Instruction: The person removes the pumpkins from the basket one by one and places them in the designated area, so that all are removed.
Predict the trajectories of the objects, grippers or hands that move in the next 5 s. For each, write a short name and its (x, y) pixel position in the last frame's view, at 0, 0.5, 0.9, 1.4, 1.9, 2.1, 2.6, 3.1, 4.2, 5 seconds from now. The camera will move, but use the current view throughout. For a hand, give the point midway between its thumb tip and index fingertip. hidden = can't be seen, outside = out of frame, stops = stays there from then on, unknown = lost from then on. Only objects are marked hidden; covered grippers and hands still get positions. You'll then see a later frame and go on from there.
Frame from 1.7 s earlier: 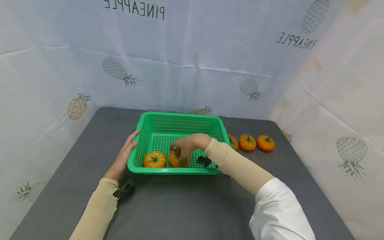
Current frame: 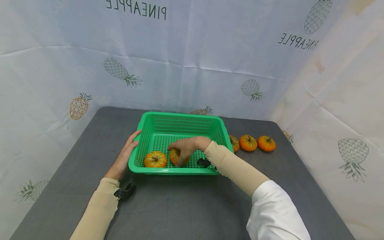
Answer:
small orange pumpkin: (179, 157) (180, 157) (181, 156) (187, 150) (191, 146) (191, 142) (190, 135) (192, 131) (206, 130) (221, 129)
right hand: (170, 160) (171, 161) (173, 160) (178, 154) (184, 149) (184, 144) (185, 138) (185, 132) (198, 130) (215, 128)

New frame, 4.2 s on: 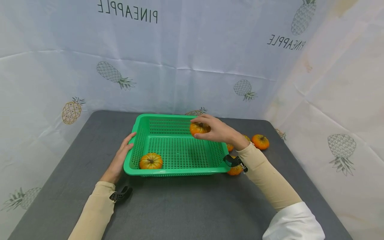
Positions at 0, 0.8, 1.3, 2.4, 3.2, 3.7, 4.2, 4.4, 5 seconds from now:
small orange pumpkin: (200, 129) (214, 128) (223, 129) (236, 134) (243, 137) (247, 139) (249, 141) (250, 142) (252, 145)
right hand: (192, 129) (208, 128) (217, 129) (230, 132) (238, 135) (241, 137) (244, 139) (246, 140) (249, 143)

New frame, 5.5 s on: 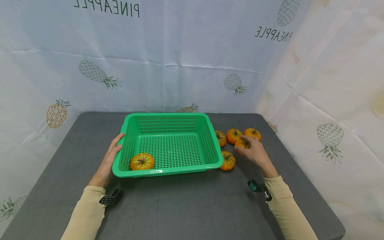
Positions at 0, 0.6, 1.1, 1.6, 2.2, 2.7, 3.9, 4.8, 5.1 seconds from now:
small orange pumpkin: (243, 145) (242, 148) (242, 150) (242, 151) (241, 152) (241, 153) (242, 155) stops
right hand: (239, 143) (238, 147) (237, 149) (237, 150) (237, 151) (237, 151) (238, 152) (241, 138) (238, 132)

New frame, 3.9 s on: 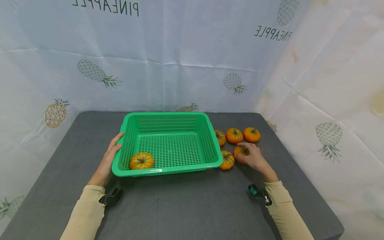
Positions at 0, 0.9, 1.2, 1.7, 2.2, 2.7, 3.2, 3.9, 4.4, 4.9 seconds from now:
right hand: (238, 151) (240, 137) (238, 131) (228, 124) (218, 120) (200, 117) (176, 118) (160, 120) (156, 122) (150, 127)

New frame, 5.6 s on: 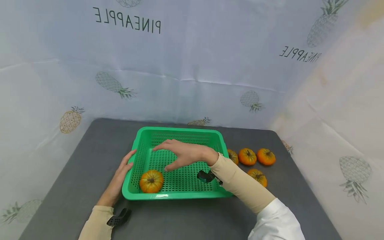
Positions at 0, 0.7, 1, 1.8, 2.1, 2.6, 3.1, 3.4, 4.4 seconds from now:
small orange pumpkin: (151, 181) (151, 181) (151, 181) (151, 181) (150, 183) (152, 183) (153, 182) (155, 182) (171, 172)
right hand: (157, 163) (151, 173) (145, 177) (144, 188) (144, 191) (146, 190) (147, 190) (149, 189) (166, 177)

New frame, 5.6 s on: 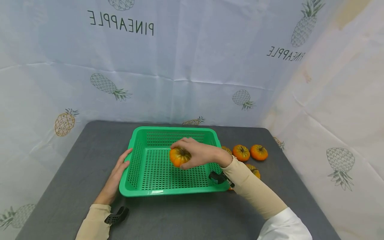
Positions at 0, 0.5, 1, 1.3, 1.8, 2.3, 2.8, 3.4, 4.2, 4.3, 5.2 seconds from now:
small orange pumpkin: (180, 157) (185, 153) (193, 155) (195, 155) (209, 149) (227, 143) (233, 142) (245, 141) (257, 145) (259, 146) (272, 153)
right hand: (175, 160) (181, 154) (188, 156) (191, 156) (204, 150) (223, 141) (228, 140) (242, 138) (254, 142) (256, 144) (270, 150)

